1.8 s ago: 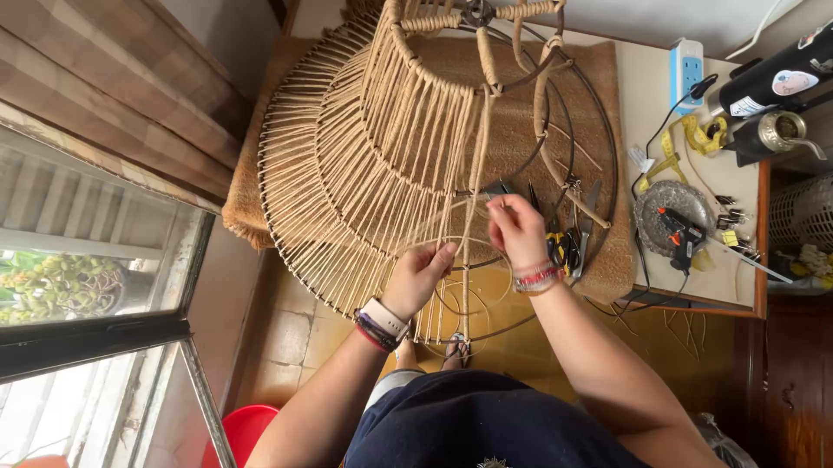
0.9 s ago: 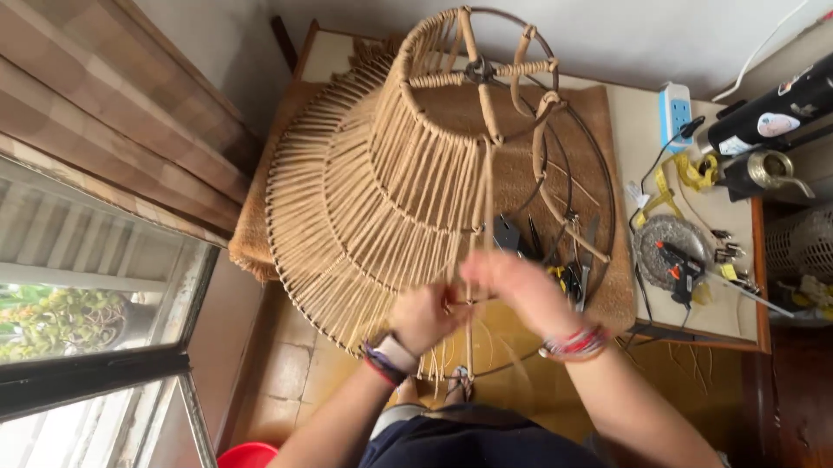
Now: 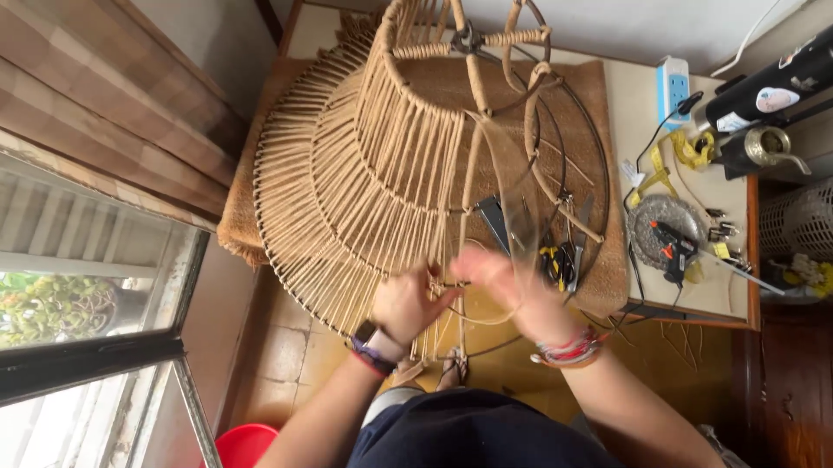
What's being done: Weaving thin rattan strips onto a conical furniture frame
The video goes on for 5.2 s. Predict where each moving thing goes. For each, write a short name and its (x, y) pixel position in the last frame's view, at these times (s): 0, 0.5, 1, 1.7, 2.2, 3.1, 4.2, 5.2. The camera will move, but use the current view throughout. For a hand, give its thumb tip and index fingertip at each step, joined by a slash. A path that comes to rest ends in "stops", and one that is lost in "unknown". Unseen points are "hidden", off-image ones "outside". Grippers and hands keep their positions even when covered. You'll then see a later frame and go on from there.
long tan rattan strand: (521, 273) (505, 266) (468, 276) (517, 273) (557, 262) (460, 155) (485, 219) (458, 268)
left hand: (465, 289)/(438, 279) (449, 274)/(429, 263) (464, 279)/(455, 272) (455, 281)/(433, 267) (467, 291)/(429, 233) (459, 163)/(462, 159) (469, 251)/(459, 260) (457, 258)/(475, 283)
right hand: (476, 311)/(475, 329) (505, 281)/(491, 297) (491, 312)/(474, 305) (490, 307)/(475, 311) (550, 277)/(499, 270) (440, 129)/(444, 132) (532, 170)/(477, 163) (504, 347)/(507, 357)

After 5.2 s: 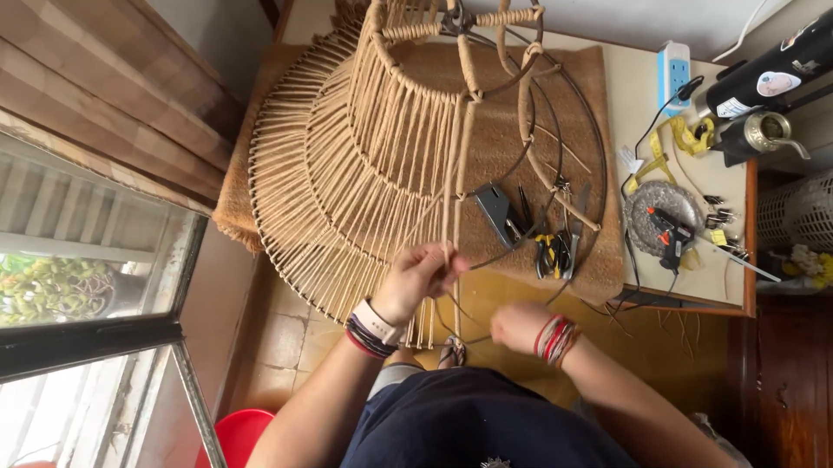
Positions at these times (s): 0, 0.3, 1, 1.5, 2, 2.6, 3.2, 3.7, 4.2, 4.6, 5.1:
long tan rattan strand: (449, 254) (470, 210) (479, 252) (464, 188) (487, 236) (482, 256) (464, 244) (522, 278) (522, 306) (531, 311) (511, 339)
left hand: (447, 243)/(464, 267) (452, 246)/(442, 242) (448, 236)/(469, 248) (442, 238)/(444, 254) (451, 237)/(460, 249) (434, 240)/(439, 233) (433, 252)/(436, 245) (428, 256)/(421, 268) (514, 296)/(508, 304) (435, 273)/(434, 285) (441, 290)/(450, 280)
right hand: (496, 332)/(498, 342) (476, 227)/(470, 237) (496, 315)/(510, 328) (487, 190)/(462, 239) (476, 249)/(460, 255) (470, 282)/(482, 290) (474, 243)/(472, 240) (556, 276)/(560, 270) (531, 310)/(536, 301) (587, 315)/(592, 329) (562, 333)/(543, 346)

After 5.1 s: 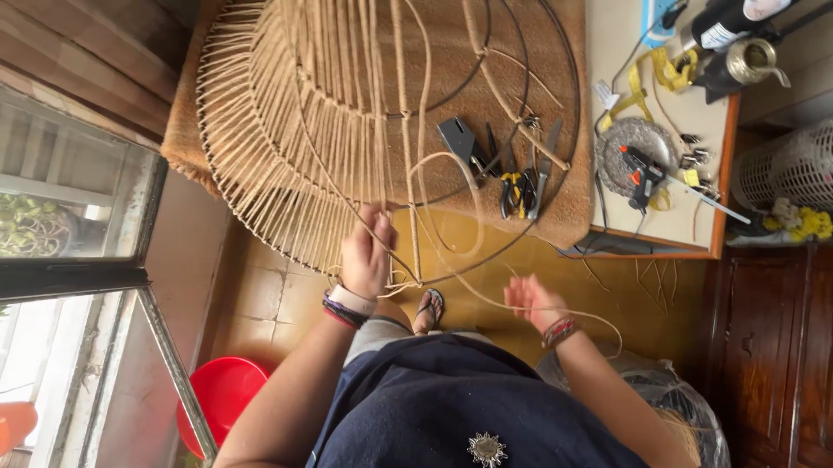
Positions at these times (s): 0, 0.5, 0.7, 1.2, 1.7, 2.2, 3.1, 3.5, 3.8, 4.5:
long tan rattan strand: (456, 266) (425, 209) (402, 187) (413, 123) (417, 190) (410, 131) (417, 194) (408, 215) (473, 140) (290, 63)
left hand: (384, 216)/(395, 207) (317, 185)/(336, 158) (318, 192)/(341, 192) (397, 239)/(385, 257) (404, 219)/(412, 250) (397, 183)/(425, 128) (374, 220)/(396, 246) (364, 204)/(403, 224) (396, 293)/(410, 239) (251, 140)/(266, 170)
right hand: (527, 277)/(508, 290) (438, 219)/(421, 229) (429, 157)/(408, 167) outside (394, 224)/(397, 237) (428, 1)/outside (409, 245)/(394, 238) (438, 254)/(435, 252) (466, 113)/(453, 116) outside

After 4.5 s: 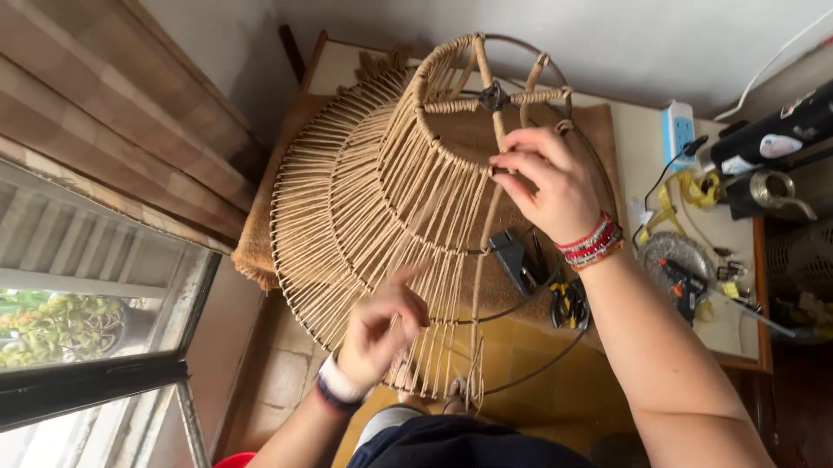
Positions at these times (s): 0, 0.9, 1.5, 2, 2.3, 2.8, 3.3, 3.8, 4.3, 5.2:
long tan rattan strand: (436, 241) (502, 224) (476, 318) (483, 316) (475, 310) (486, 320) (512, 294) (490, 283) (499, 334) (586, 336)
left hand: (418, 321)/(417, 339) (522, 270)/(539, 265) (468, 316)/(463, 298) (474, 316)/(476, 291) (464, 319)/(475, 292) (475, 297)/(472, 287) (493, 267)/(482, 232) (468, 283)/(468, 303) (484, 363)/(480, 378) (465, 361)/(460, 349)
right hand: (495, 175)/(496, 162) (497, 174)/(495, 171) (486, 283)/(514, 218) (472, 270)/(478, 243) (468, 260)/(487, 249) (477, 266)/(466, 249) (501, 242)/(477, 195) (490, 221)/(491, 199) (502, 259)/(488, 274) (607, 344)/(590, 359)

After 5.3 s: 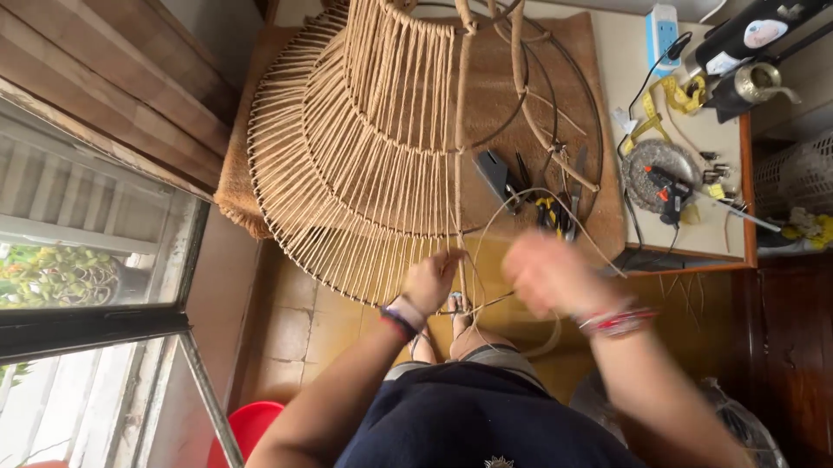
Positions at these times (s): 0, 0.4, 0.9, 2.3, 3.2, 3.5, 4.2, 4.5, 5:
long tan rattan strand: (514, 214) (572, 150) (570, 158) (444, 253) (458, 288) (503, 236) (467, 280) (436, 266) (440, 265)
left hand: (458, 264)/(464, 259) (449, 279)/(431, 265) (452, 276)/(436, 265) (440, 266)/(450, 264) (460, 264)/(467, 275) (460, 277)/(449, 267) (444, 262)/(454, 262) (433, 278)/(431, 258) (442, 293)/(449, 271)
right hand: (520, 248)/(508, 268) (569, 202)/(557, 204) (554, 200)/(531, 203) (452, 258)/(457, 265) (485, 316)/(485, 315) (499, 274)/(481, 267) (511, 313)/(506, 317) (463, 246)/(472, 215) (440, 244)/(457, 234)

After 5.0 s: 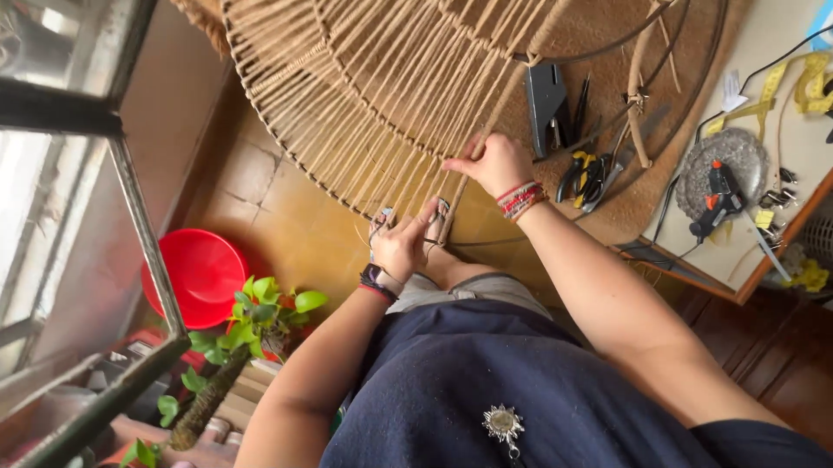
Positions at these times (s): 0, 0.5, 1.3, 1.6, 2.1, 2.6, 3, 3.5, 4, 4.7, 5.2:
long tan rattan strand: (433, 192) (452, 168) (475, 130) (476, 138) (450, 231) (444, 256) (457, 258) (453, 265) (460, 292) (469, 203) (462, 222)
left hand: (424, 225)/(441, 205) (448, 192)/(450, 166) (472, 161)/(464, 155) (458, 165)/(457, 172) (427, 252)/(421, 273) (437, 253)/(430, 261) (447, 255)/(447, 265) (449, 261)/(446, 261) (438, 262)/(436, 256) (438, 253)/(419, 256) (440, 264)/(419, 263)
right hand: (444, 167)/(469, 162) (457, 172)/(450, 154) (479, 140)/(476, 105) (490, 117)/(503, 101) (485, 174)/(467, 192) (460, 275)/(457, 279) (463, 312)/(458, 313) (476, 307)/(474, 318) (486, 263)/(483, 289) (501, 189)/(486, 200) (482, 209)/(470, 209)

